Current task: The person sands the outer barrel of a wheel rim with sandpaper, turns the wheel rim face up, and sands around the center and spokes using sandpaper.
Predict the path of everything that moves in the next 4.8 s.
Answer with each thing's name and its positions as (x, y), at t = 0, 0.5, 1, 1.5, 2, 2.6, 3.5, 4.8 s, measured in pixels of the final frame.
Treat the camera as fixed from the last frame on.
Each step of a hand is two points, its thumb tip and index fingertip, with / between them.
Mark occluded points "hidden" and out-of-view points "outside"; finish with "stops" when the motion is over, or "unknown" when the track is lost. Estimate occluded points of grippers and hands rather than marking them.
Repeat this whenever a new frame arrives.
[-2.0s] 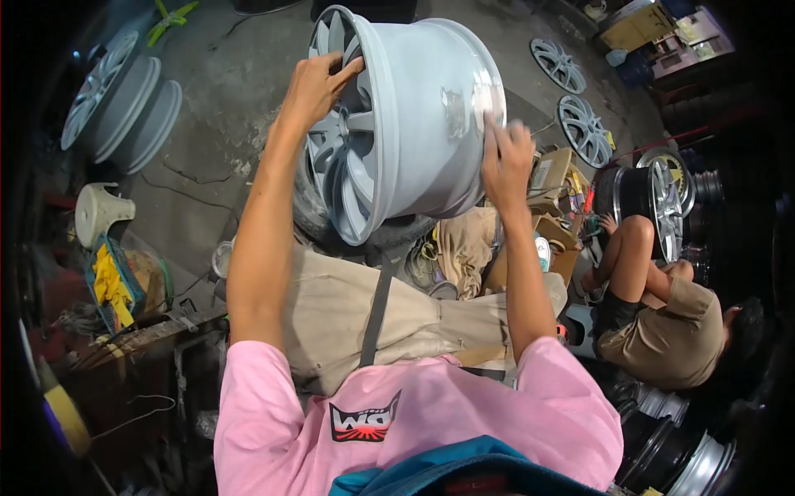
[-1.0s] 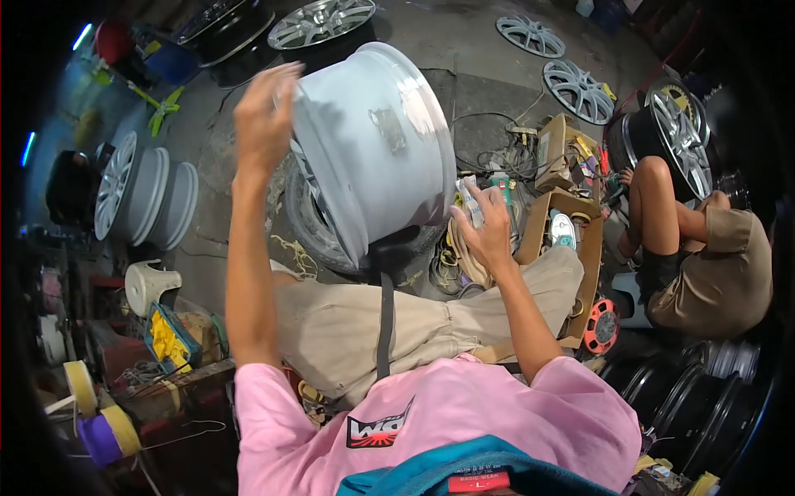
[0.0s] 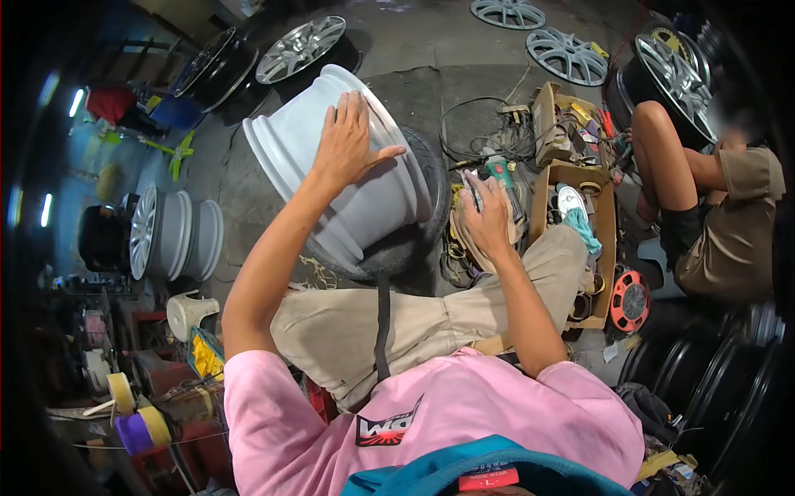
grey primed wheel rim: (340, 161) (340, 161) (340, 161) (340, 161) (340, 161) (340, 161) (319, 184) (313, 177)
dusty sandpaper piece: (472, 192) (473, 194) (468, 199) (433, 178) (390, 145) (306, 204) (265, 328) hidden
left hand: (402, 150)/(360, 97) (405, 164)/(373, 118) (376, 104)/(333, 79) (409, 246)/(399, 239) (255, 157)/(229, 140) (296, 223)/(296, 214) (261, 327)/(260, 330) (302, 321)/(300, 323)
right hand: (466, 193)/(470, 174) (467, 197)/(470, 178) (463, 202)/(465, 185) (433, 189)/(430, 172) (393, 164)/(386, 146) (318, 198)/(313, 203) (351, 121)/(340, 103) (359, 280)/(360, 266)

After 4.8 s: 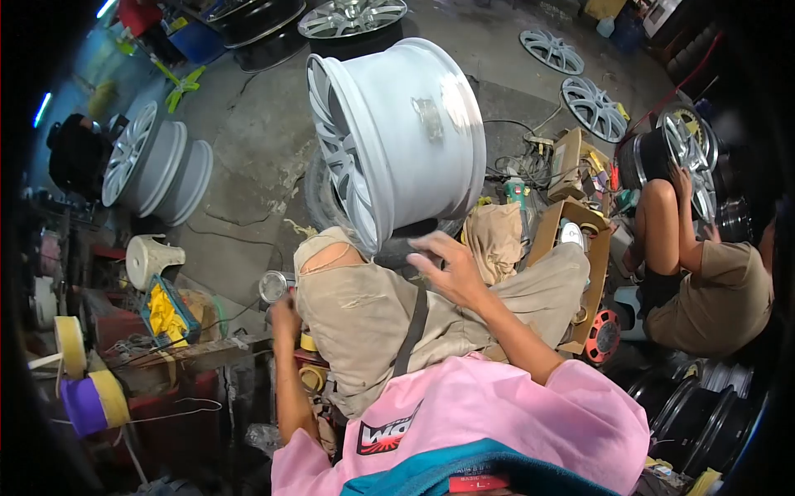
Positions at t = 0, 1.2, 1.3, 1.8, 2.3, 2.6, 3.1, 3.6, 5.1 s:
dusty sandpaper piece: hidden hidden hidden (367, 61) (345, 58) (349, 60) (354, 64) (382, 46) (448, 78)
left hand: (297, 294)/(292, 295) (353, 56)/(328, 42) (331, 54)/(310, 54) (326, 55)/(314, 64) (305, 50)/(331, 56) (311, 73)/(339, 74) (318, 70)/(339, 73) (312, 71)/(339, 72) (314, 74)/(342, 80)
right hand: (414, 260)/(416, 246) (402, 75)/(402, 63) (404, 96)/(400, 78) (368, 63)/(369, 73) (338, 69)/(337, 61) (360, 135)/(354, 121) (361, 73)/(358, 70) (375, 48)/(389, 51) (452, 89)/(443, 70)

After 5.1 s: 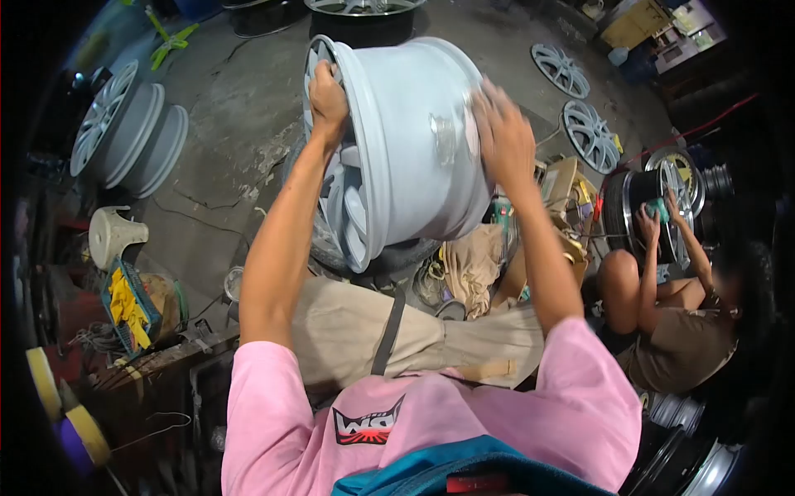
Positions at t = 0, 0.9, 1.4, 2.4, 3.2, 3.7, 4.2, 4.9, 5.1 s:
grey primed wheel rim: (400, 146) (404, 151) (403, 152) (401, 147) (401, 150) (397, 182) (346, 206) (374, 176) (371, 170)
dusty sandpaper piece: (476, 102) (519, 176) (443, 258) (472, 169) (475, 250) (453, 273) (475, 213) (502, 132) (495, 112)
left hand: (319, 62)/(350, 75) (325, 64)/(354, 76) (330, 61)/(356, 72) (329, 58)/(348, 66) (328, 66)/(348, 67) (369, 113)/(390, 132) (340, 139)/(369, 154) (273, 113)/(261, 115) (271, 121)/(247, 136)
right hand: (478, 115)/(472, 91) (517, 201)/(522, 175) (450, 271)/(443, 257) (464, 183)/(465, 157) (486, 257)/(483, 243) (428, 272)/(457, 250) (465, 208)/(481, 217) (493, 131)/(494, 129) (487, 114)/(487, 109)

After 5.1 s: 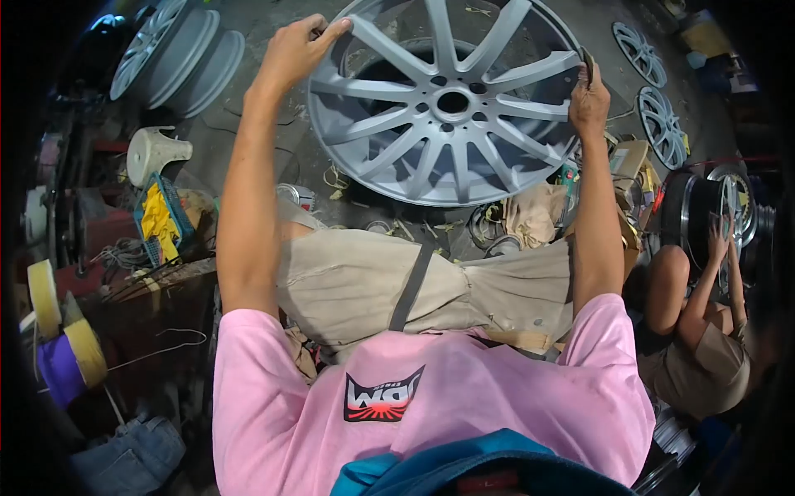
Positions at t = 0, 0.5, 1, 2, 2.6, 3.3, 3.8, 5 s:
dusty sandpaper piece: (586, 66) (580, 40) (493, 98) (357, 216) hidden hidden hidden hidden
small folded sandpaper strip: hidden hidden hidden hidden (363, 211) (502, 181) (510, 187) (515, 190)
left hand: (348, 25)/(316, 41) (347, 11)/(316, 34) (358, 51)/(345, 78) (330, 70)/(322, 80) (325, 50)/(322, 58) (506, 180)/(495, 176) (508, 191)/(507, 183) (512, 182)/(505, 189)
right hand: (579, 64)/(578, 61) (575, 40)/(575, 34) (559, 25)/(561, 31) (364, 229)/(370, 225) (369, 227)/(373, 219) (498, 196)/(502, 184) (519, 193)/(520, 184) (526, 192)/(524, 191)

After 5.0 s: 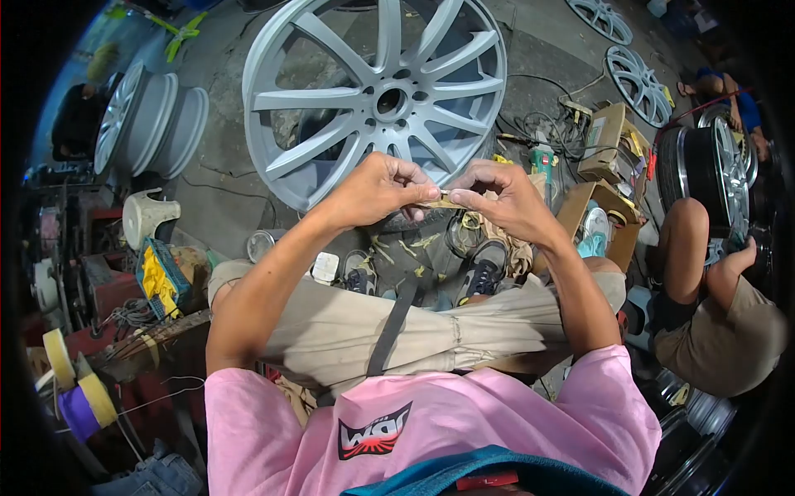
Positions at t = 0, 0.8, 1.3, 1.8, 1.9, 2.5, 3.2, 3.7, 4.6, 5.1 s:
small folded sandpaper strip: (443, 198) (445, 175) (442, 171) (427, 134) (429, 126) (411, 116) (407, 112) (399, 105) (395, 98) (394, 97)
left hand: (436, 191)/(433, 200) (439, 168)/(441, 189) (434, 169)/(429, 180) (339, 73)/(339, 70) (275, 36)/(280, 33) (265, 50)/(253, 40) (278, 39)/(269, 32) (260, 44)/(258, 37) stops
right hand: (455, 198)/(457, 196) (460, 177)/(457, 170) (454, 178)/(450, 169) (450, 148)/(450, 135) (445, 137)/(445, 129) (414, 122)/(418, 117) (406, 115)/(413, 112) (400, 107)/(402, 101) (399, 102)/(404, 98) (395, 98)/(401, 95)

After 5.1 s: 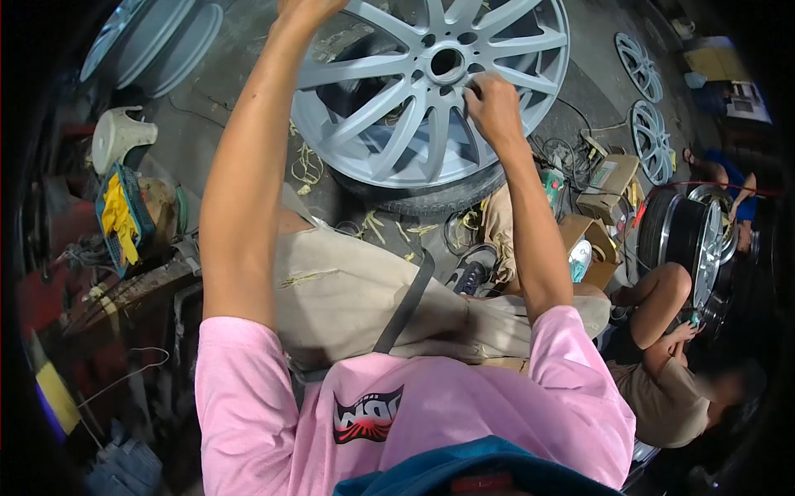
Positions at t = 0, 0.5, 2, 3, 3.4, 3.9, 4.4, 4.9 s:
small folded sandpaper strip: (466, 86) (467, 87) (489, 62) (487, 61) (482, 57) (492, 93) (442, 103) (431, 96)
right hand: (468, 88)/(473, 87) (471, 91)/(475, 90) (501, 80)/(500, 64) (501, 74)/(499, 66) (493, 71)/(489, 58) (503, 98)/(507, 99) (453, 110)/(458, 108) (431, 103)/(437, 96)

